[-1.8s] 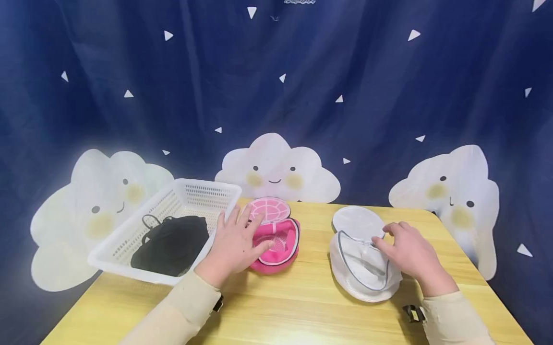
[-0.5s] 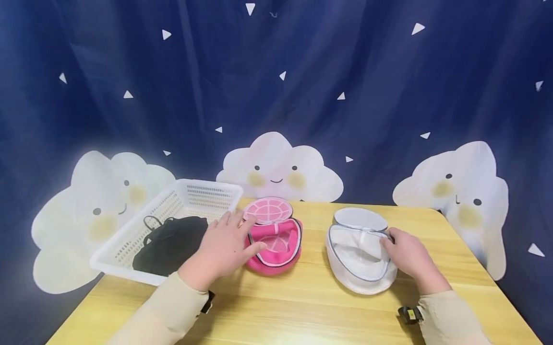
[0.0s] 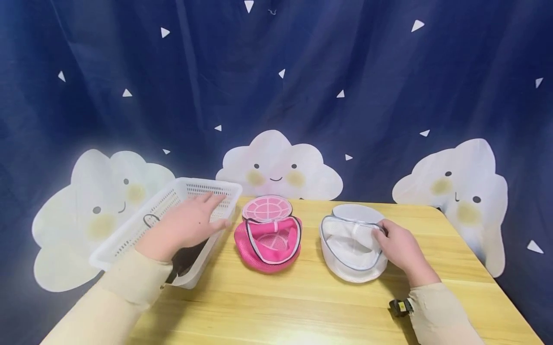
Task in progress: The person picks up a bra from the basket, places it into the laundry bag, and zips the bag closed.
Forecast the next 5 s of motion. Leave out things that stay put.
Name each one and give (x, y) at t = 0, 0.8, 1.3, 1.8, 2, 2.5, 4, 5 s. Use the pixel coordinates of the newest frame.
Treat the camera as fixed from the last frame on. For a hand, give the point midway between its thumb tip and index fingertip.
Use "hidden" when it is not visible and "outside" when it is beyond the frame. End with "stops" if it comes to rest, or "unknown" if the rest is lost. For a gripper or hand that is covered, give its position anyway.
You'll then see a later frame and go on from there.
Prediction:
black bra: (185, 259) (186, 245) (188, 244) (189, 244) (190, 244) (189, 246) (194, 234) (194, 236)
left hand: (225, 209) (195, 227) (196, 231) (191, 228) (190, 228) (189, 232) (194, 208) (196, 215)

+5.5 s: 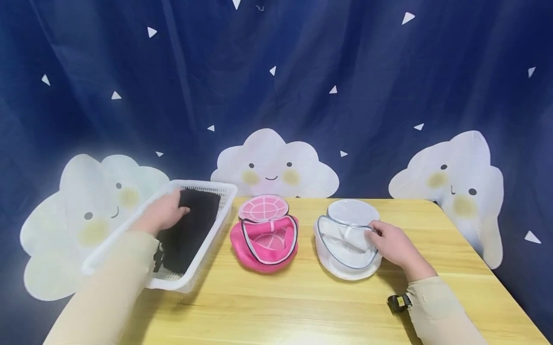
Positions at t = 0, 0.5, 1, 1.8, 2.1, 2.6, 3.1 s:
black bra: (189, 230) (180, 233) (184, 246) (182, 250) (183, 240) (194, 206) (241, 174)
left hand: (182, 199) (174, 203) (177, 231) (189, 234) (187, 215) (186, 177) (228, 155)

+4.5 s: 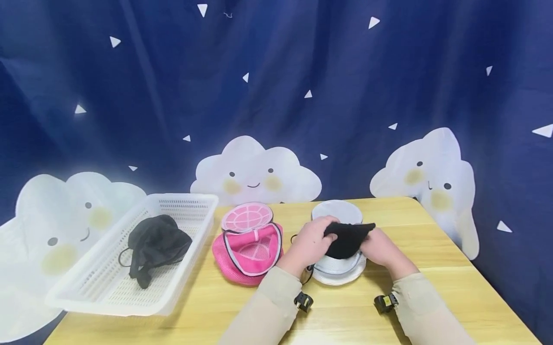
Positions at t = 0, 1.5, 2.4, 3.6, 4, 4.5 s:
black bra: (347, 239) (336, 236) (338, 238) (339, 250) (346, 261) (337, 251)
left hand: (336, 230) (326, 232) (309, 247) (330, 237) (344, 254) (333, 260)

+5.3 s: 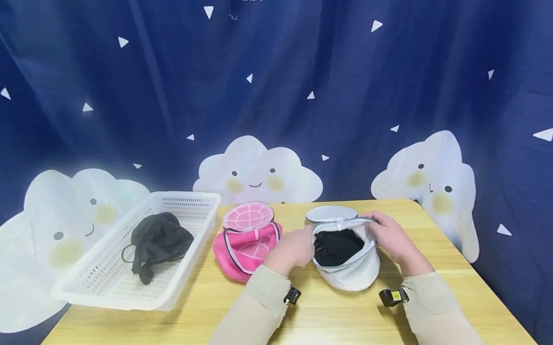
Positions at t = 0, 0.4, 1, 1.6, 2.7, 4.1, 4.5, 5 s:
black bra: (338, 246) (334, 231) (337, 236) (331, 241) (334, 253) (333, 255) (321, 266) hidden
left hand: (310, 239) (305, 209) (309, 211) (311, 216) (319, 218) stops

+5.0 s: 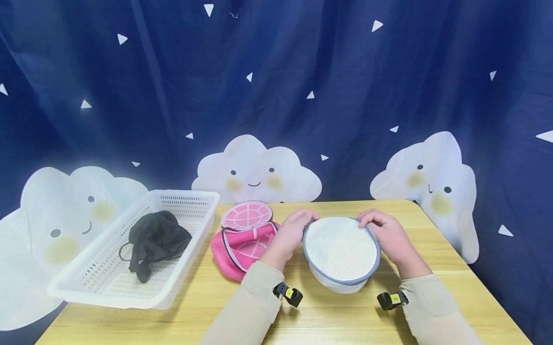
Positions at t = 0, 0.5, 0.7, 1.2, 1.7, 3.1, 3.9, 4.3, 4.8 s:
white mesh laundry bag: (341, 253) (340, 258) (339, 260) (341, 267) (341, 276) (341, 275) (337, 260) (332, 250) (332, 244)
left hand: (315, 218) (329, 227) (329, 229) (332, 231) (336, 239) (336, 237) (322, 222) (312, 213) (308, 209)
right hand: (362, 225) (356, 225) (351, 225) (342, 232) (343, 238) (344, 242) (352, 226) (357, 221) (360, 218)

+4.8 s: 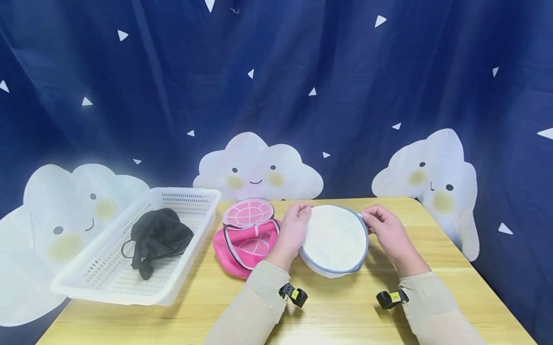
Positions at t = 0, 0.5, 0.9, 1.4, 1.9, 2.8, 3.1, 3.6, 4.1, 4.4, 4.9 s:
white mesh laundry bag: (334, 241) (346, 248) (346, 257) (342, 269) (341, 274) (337, 269) (335, 265) (329, 251) (331, 239) (341, 243) (345, 267)
left hand: (310, 207) (329, 218) (333, 231) (339, 233) (337, 237) (329, 229) (325, 226) (312, 213) (304, 205) (318, 210) (336, 233)
right hand: (362, 215) (366, 213) (358, 217) (345, 224) (341, 229) (344, 226) (346, 224) (353, 219) (357, 213) (366, 209) (353, 220)

